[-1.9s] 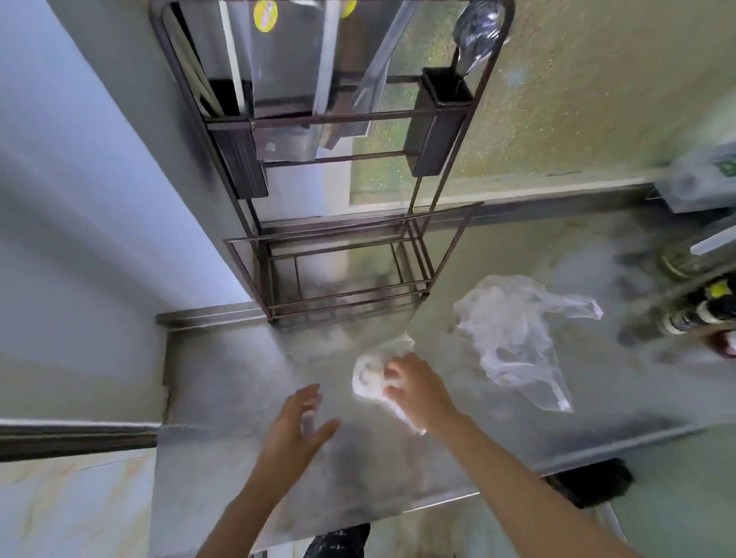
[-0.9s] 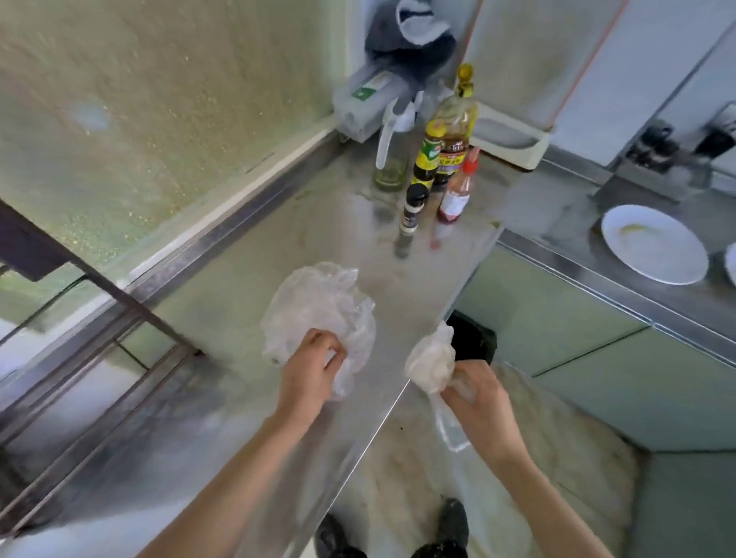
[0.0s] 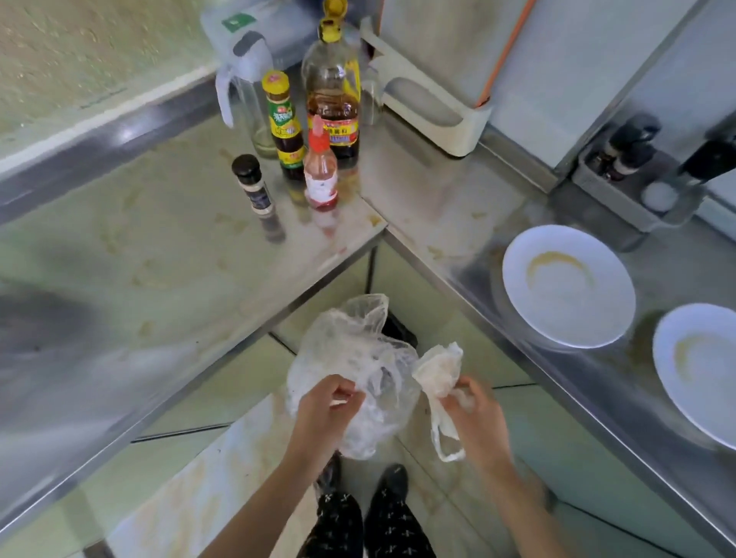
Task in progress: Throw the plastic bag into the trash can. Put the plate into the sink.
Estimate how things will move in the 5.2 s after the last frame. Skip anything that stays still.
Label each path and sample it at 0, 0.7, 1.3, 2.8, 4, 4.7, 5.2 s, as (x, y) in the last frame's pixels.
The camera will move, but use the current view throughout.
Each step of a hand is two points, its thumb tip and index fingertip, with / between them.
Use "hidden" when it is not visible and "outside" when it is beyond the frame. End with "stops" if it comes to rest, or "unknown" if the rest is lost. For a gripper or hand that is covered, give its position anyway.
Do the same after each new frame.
small crumpled plastic bag: (439, 377) (410, 351) (363, 339) hidden hidden hidden hidden
large clear plastic bag: (354, 370) (370, 333) (355, 346) hidden hidden hidden hidden
white plate with curved sauce stain: (568, 285) hidden hidden (559, 286) (697, 379) (672, 367) (712, 374)
left hand: (360, 392)/(357, 395) (371, 350)/(359, 339) (338, 378)/(338, 373) (529, 289)/(518, 299) (667, 341)/(663, 329) (649, 356)/(634, 333) (692, 365)/(692, 335)
right hand: (437, 394)/(442, 385) (410, 360)/(414, 354) (363, 349)/(372, 334) (627, 391)/(628, 389) outside outside outside

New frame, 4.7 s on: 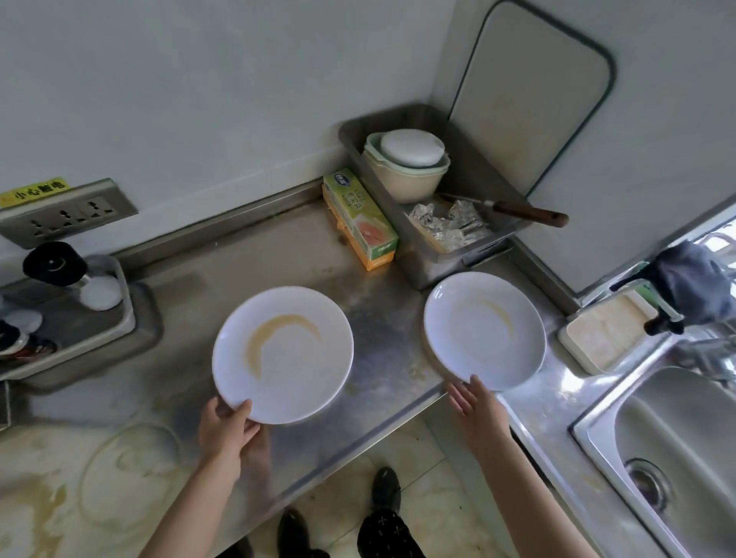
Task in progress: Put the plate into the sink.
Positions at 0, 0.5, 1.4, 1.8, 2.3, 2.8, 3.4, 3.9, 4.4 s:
white plate with curved sauce stain: (283, 354) (287, 350) (467, 415) (637, 473) (649, 442) (676, 454) outside (682, 493) (688, 516)
white plate with faint stain: (484, 331) (486, 334) (646, 527) outside (713, 503) (651, 493) hidden hidden hidden
left hand: (250, 402)/(231, 392) (257, 395)/(231, 379) (413, 423)/(405, 393) (569, 458)/(572, 434) (622, 456)/(618, 431) (644, 462)/(639, 436) (701, 486)/(678, 449) (653, 484)/(634, 481) (654, 486)/(629, 485)
right hand: (467, 379)/(458, 381) (479, 389)/(489, 379) outside outside outside (702, 525)/(685, 535) outside (709, 537)/(712, 523) (716, 552)/(718, 541)

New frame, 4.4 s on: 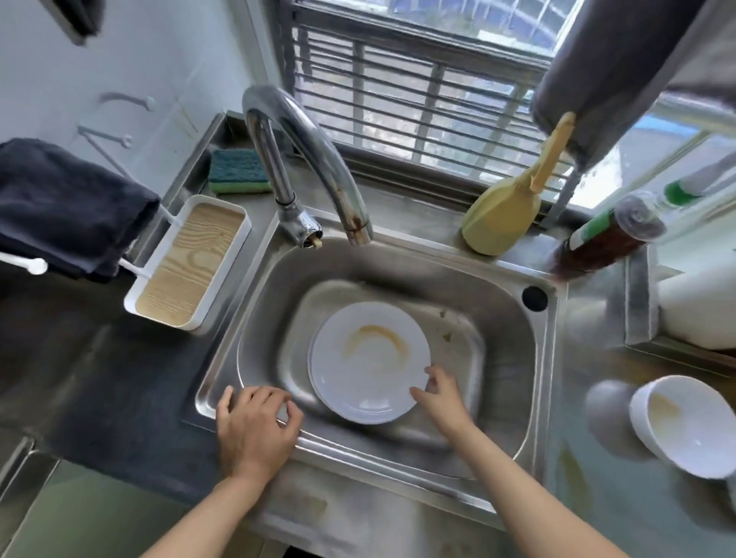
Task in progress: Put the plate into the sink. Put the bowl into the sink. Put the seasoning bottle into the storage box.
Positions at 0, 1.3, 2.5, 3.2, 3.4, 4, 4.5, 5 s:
white bowl with pale residue: (684, 426) (695, 427) (363, 353) (350, 345) (331, 339) hidden hidden hidden
white bowl with brown sauce: hidden outside (499, 380) (410, 362) (367, 346) (352, 342) stops
left hand: (288, 403)/(289, 409) (713, 473)/(640, 417) (346, 382)/(331, 359) (335, 356)/(325, 341) (318, 362)/(314, 346) (264, 386)/(256, 361) (265, 391)/(264, 375) outside
right hand: (412, 389)/(423, 369) outside (508, 413)/(505, 396) (417, 383)/(423, 372) (381, 364)/(392, 348) (363, 356)/(389, 337) (385, 414)/(389, 400) (314, 495)/(305, 495)

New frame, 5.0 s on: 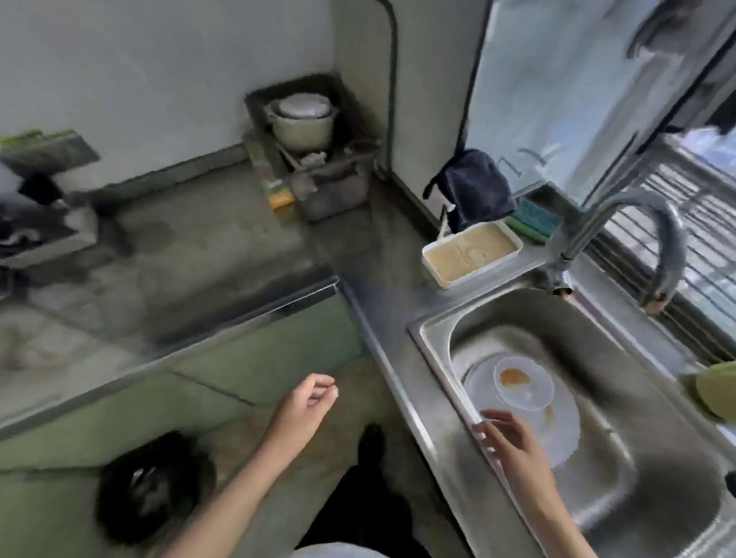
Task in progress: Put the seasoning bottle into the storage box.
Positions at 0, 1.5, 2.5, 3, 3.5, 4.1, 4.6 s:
red-capped squeeze bottle: hidden outside outside outside (10, 266) (37, 201) (51, 215)
left hand: (339, 392)/(337, 390) outside outside outside outside outside outside
right hand: (481, 427)/(477, 421) outside outside outside (9, 277)/(26, 253) (27, 209)/(42, 191) (42, 224)/(55, 194)

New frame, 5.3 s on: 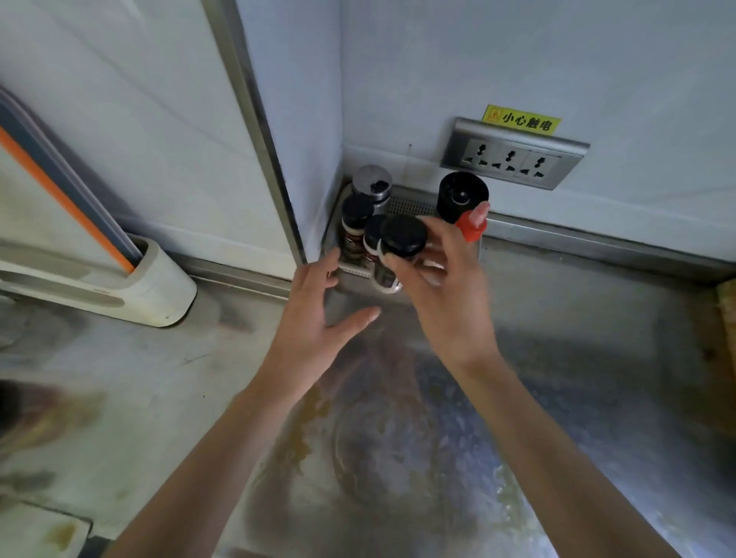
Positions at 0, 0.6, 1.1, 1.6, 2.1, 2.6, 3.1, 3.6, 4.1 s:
black-capped spice jar with dark label: (398, 251) (414, 195) (404, 191) stops
black-capped spice jar with red label: (375, 236) (375, 236) (375, 236) (383, 238) (396, 235) (400, 226) (402, 220) (406, 216) (406, 216)
black-capped spice jar with brown label: (355, 224) (355, 224) (355, 224) (355, 224) (355, 224) (355, 224) (355, 224) (352, 222) (395, 242)
left hand: (379, 310)/(347, 249) (327, 330)/(318, 305) (326, 338)/(321, 318) (340, 337)/(329, 317) (353, 355)/(338, 314) stops
right hand: (387, 254)/(406, 223) (403, 196)/(430, 172) (397, 196)/(418, 171) (368, 242)/(407, 212) (386, 248)/(408, 225) (393, 238)/(413, 221) (387, 239)/(414, 221) (344, 224)/(354, 193) (389, 244)/(399, 215)

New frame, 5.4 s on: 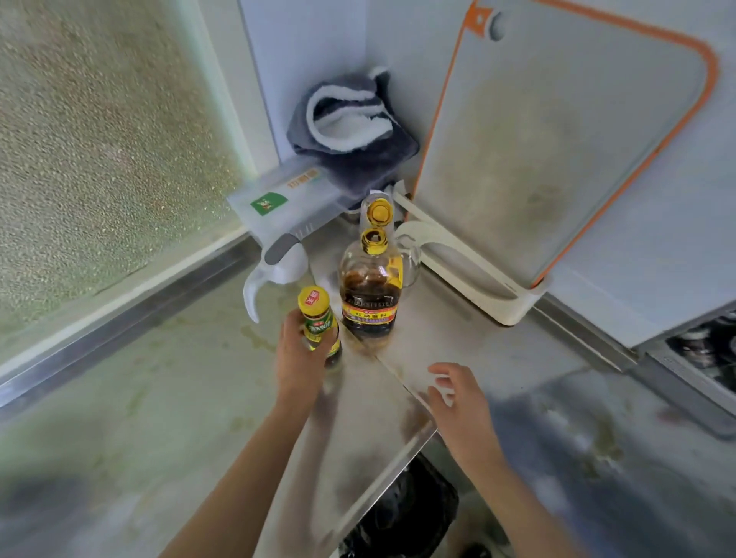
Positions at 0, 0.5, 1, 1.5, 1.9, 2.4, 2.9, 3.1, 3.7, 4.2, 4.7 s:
yellow-capped sauce bottle: (320, 326) (470, 346) (663, 380) (666, 380) (671, 381) (714, 389) outside outside outside outside hidden
black-capped spice jar with brown label: hidden (701, 344) (701, 344) (686, 322) (717, 343) outside outside outside outside outside hidden
left hand: (336, 331)/(314, 313) (477, 366)/(459, 333) (652, 393)/(643, 363) (659, 397)/(640, 361) (665, 397)/(644, 361) (705, 408)/(691, 369) outside outside outside/(718, 312) (562, 460)/(571, 454) (300, 337)/(268, 316)
right hand: (431, 388)/(425, 371) (584, 436)/(586, 418) outside/(735, 403) (699, 325)/(698, 304) (707, 356)/(700, 342) outside outside outside outside (658, 455)/(642, 437) (415, 332)/(409, 309)

